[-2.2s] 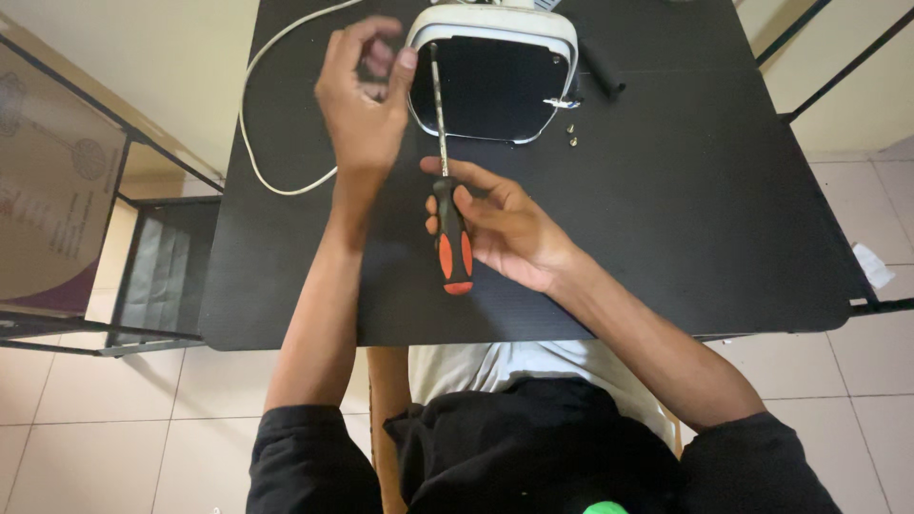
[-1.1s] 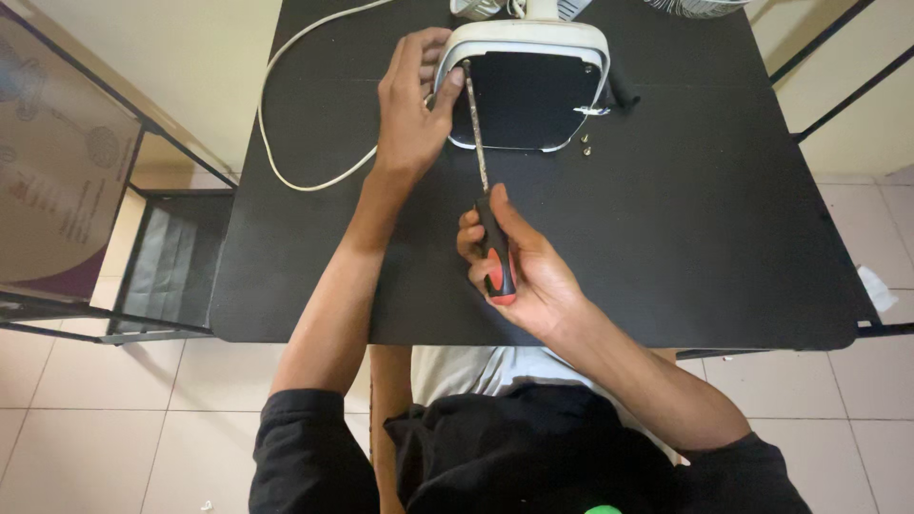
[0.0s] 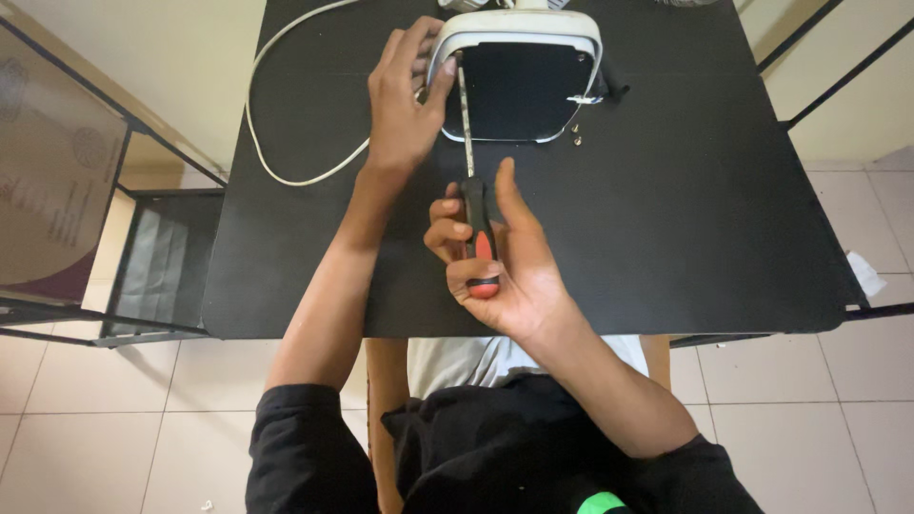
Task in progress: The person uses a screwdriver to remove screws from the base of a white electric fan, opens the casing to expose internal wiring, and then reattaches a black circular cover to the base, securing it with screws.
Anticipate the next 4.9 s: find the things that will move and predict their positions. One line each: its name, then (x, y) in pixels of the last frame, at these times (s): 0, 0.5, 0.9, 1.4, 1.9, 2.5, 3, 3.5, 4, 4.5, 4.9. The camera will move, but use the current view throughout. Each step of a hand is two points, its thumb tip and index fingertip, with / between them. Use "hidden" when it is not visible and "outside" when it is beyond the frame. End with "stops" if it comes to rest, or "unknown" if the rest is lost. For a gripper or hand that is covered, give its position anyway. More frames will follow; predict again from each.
screwdriver with black and red handle: (473, 183) (470, 177) (472, 181) (467, 181) (469, 184) (478, 183) (613, 228) (659, 201) (655, 204) (652, 235) (646, 237)
small metal screw: (577, 140) (577, 140) (577, 140) (577, 140) (577, 140) (577, 140) (577, 140) (577, 140) (577, 140) (550, 182) (548, 188)
left hand: (452, 59)/(443, 24) (453, 59)/(442, 23) (453, 61)/(442, 23) (458, 65)/(446, 23) (458, 68)/(446, 27) (460, 68)/(449, 29) (461, 75)/(445, 29) (465, 79)/(449, 28) (467, 82)/(450, 30) (542, 165)/(546, 135) (547, 187)/(549, 181)
right hand: (504, 171)/(455, 194) (497, 168)/(456, 179) (500, 173)/(460, 196) (507, 175)/(457, 199) (503, 181)/(461, 203) (506, 182)/(468, 192) (612, 234)/(601, 227) (656, 211)/(662, 207) (653, 213)/(657, 209) (661, 247)/(649, 235) (649, 246)/(634, 231)

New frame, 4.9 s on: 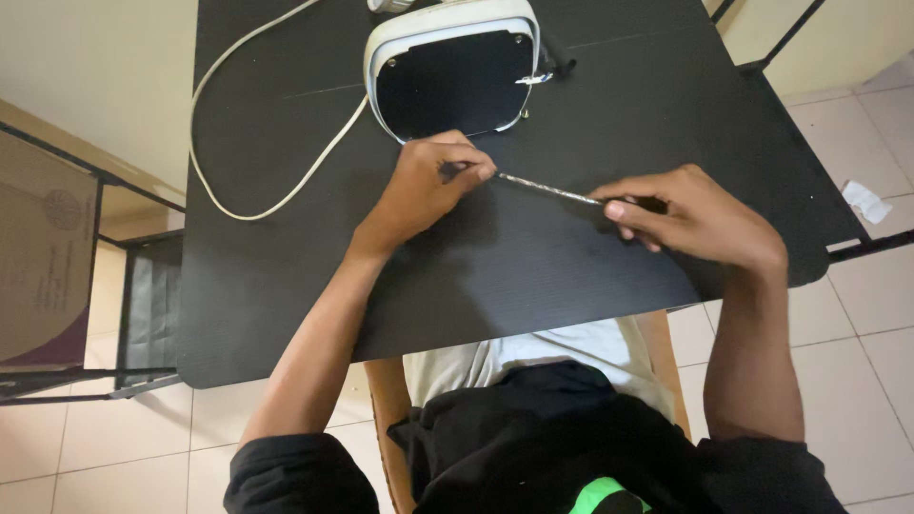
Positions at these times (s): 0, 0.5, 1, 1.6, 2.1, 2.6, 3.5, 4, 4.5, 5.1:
screwdriver with black and red handle: (604, 204) (589, 195) (590, 194) (589, 200) (585, 201) (569, 211) (534, 219) (534, 218) stops
small metal screw: (494, 171) (479, 146) (486, 149) (487, 145) (486, 144) (483, 143) (507, 122) (515, 124) stops
left hand: (492, 171)/(495, 164) (471, 139)/(483, 133) (478, 143)/(492, 141) (478, 142)/(496, 143) (477, 142)/(495, 144) (475, 140)/(492, 141) (512, 159)/(524, 165) (522, 163)/(527, 173) stops
right hand: (607, 213)/(593, 199) (591, 209)/(581, 196) (592, 207)/(582, 195) (596, 198)/(574, 202) (591, 201)/(570, 203) (579, 210)/(571, 206) (551, 214)/(512, 207) (550, 210)/(514, 202) (547, 205)/(516, 199) (552, 200)/(516, 194)

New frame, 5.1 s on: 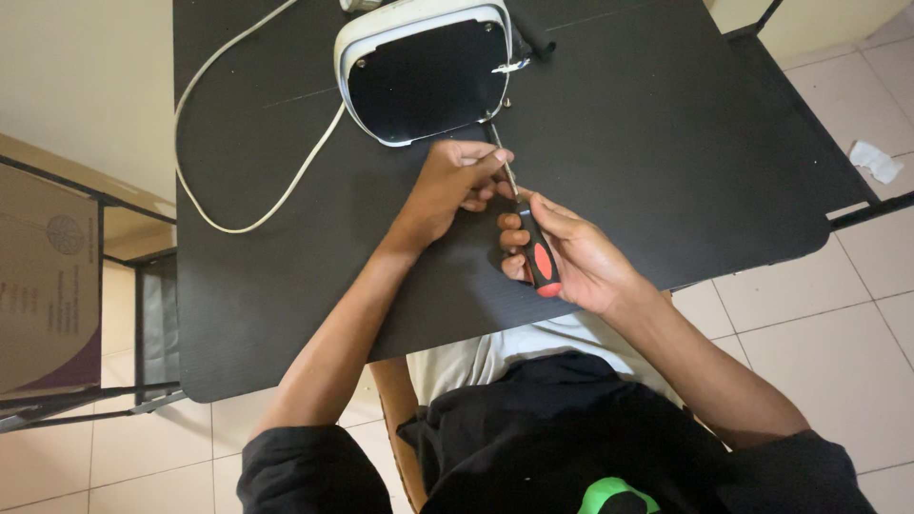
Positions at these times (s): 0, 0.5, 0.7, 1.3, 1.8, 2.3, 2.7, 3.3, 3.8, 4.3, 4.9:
right hand: (535, 193)/(498, 188) (543, 233)/(521, 233) (547, 227)/(522, 235) (538, 223)/(498, 232) (540, 216)/(497, 225) (542, 210)/(494, 220) (542, 208)/(495, 217) (545, 204)/(495, 213) (546, 206)/(507, 223) (545, 213)/(497, 227) (546, 213)/(499, 226)

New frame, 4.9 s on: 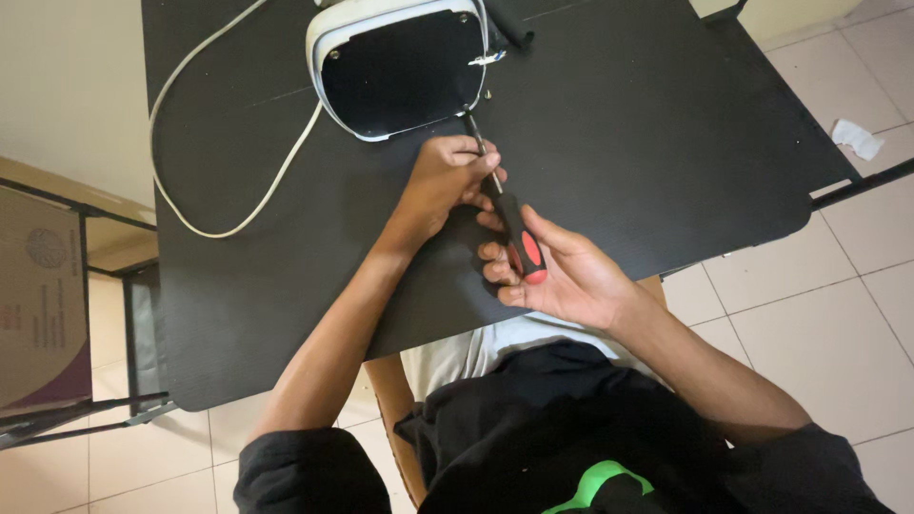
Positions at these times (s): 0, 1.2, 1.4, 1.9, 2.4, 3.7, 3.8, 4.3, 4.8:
screwdriver with black and red handle: (503, 196) (504, 198) (501, 195) (543, 190) (560, 161) (584, 153) (583, 154) (584, 155) (576, 161)
white electric fan with black base plate: (396, 61) (396, 61) (396, 61) (399, 62) (424, 59) stops
small metal screw: (467, 107) (458, 105) (458, 105) (458, 105) (471, 107) (489, 100) stops
left hand: (495, 156)/(498, 155) (496, 161)/(503, 158) (496, 155)/(501, 152) (389, 71)/(311, 22) (408, 89)/(360, 63) (415, 94)/(366, 73) (416, 95)/(366, 73) (415, 95)/(366, 77) (419, 91)/(365, 68)
right hand: (528, 207)/(481, 222) (516, 230)/(479, 227) (520, 235)/(493, 215) (548, 213)/(541, 182) (567, 182)/(566, 148) (583, 174)/(587, 148) (583, 175)/(587, 150) (582, 174)/(586, 148) (570, 182)/(592, 149)

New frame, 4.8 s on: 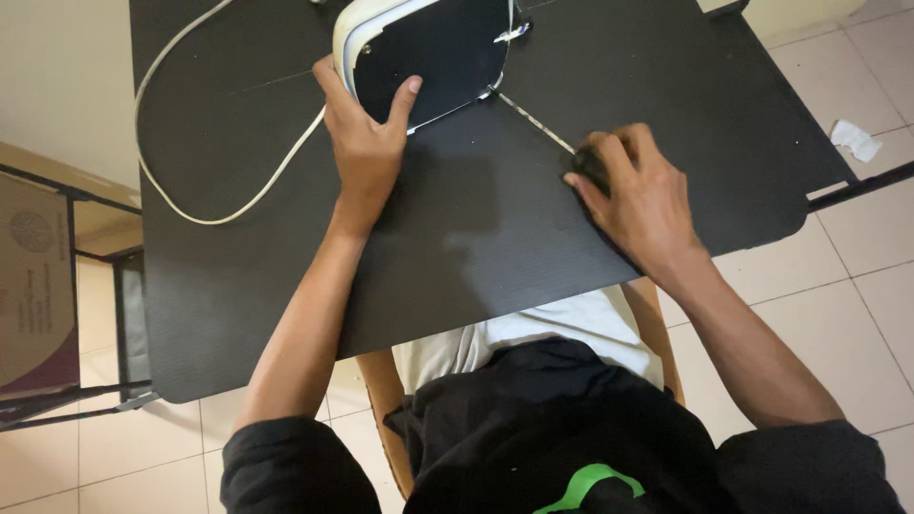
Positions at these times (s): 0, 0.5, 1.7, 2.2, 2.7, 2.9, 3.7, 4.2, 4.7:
screwdriver with black and red handle: (577, 154) (589, 123) (587, 124) (590, 117) (582, 117) (579, 115) (586, 112) (585, 119) (584, 121)
small metal screw: (490, 89) (492, 72) (493, 73) (494, 69) stops
right hand: (570, 176)/(593, 142) (583, 137)/(609, 118) (571, 145)/(600, 111) (577, 136)/(607, 104) (569, 133)/(603, 102) (575, 130)/(607, 109) (577, 134)/(602, 104) (578, 141)/(602, 107) (578, 131)/(598, 114)

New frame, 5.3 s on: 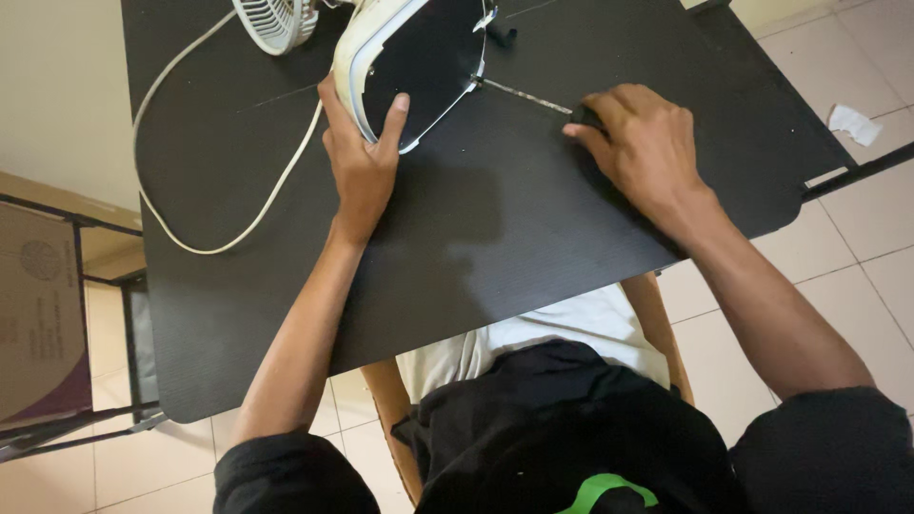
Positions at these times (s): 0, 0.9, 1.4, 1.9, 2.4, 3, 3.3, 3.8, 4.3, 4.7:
screwdriver with black and red handle: (576, 114) (570, 108) (580, 110) (585, 116) (588, 166) (583, 169) stops
small metal screw: hidden (476, 80) (476, 80) (476, 80) (456, 148) (451, 152) (448, 150) (453, 156) (457, 160) (459, 151)
left hand: (403, 97)/(354, 60) (404, 95)/(360, 60) (408, 97)/(355, 65) (397, 110)/(338, 87) (457, 168)/(450, 115) (449, 152)/(444, 139) (450, 156)/(451, 141) (452, 160)/(455, 146) (452, 159)/(457, 149) (453, 152)/(460, 144)
right hand: (568, 131)/(592, 104) (562, 127)/(582, 109) (573, 129)/(589, 101) (577, 141)/(595, 112) (600, 181)/(582, 167) (596, 187)/(579, 168) (597, 185)/(580, 168) (591, 192)/(577, 171) (582, 197)/(576, 167) (577, 199)/(573, 167)

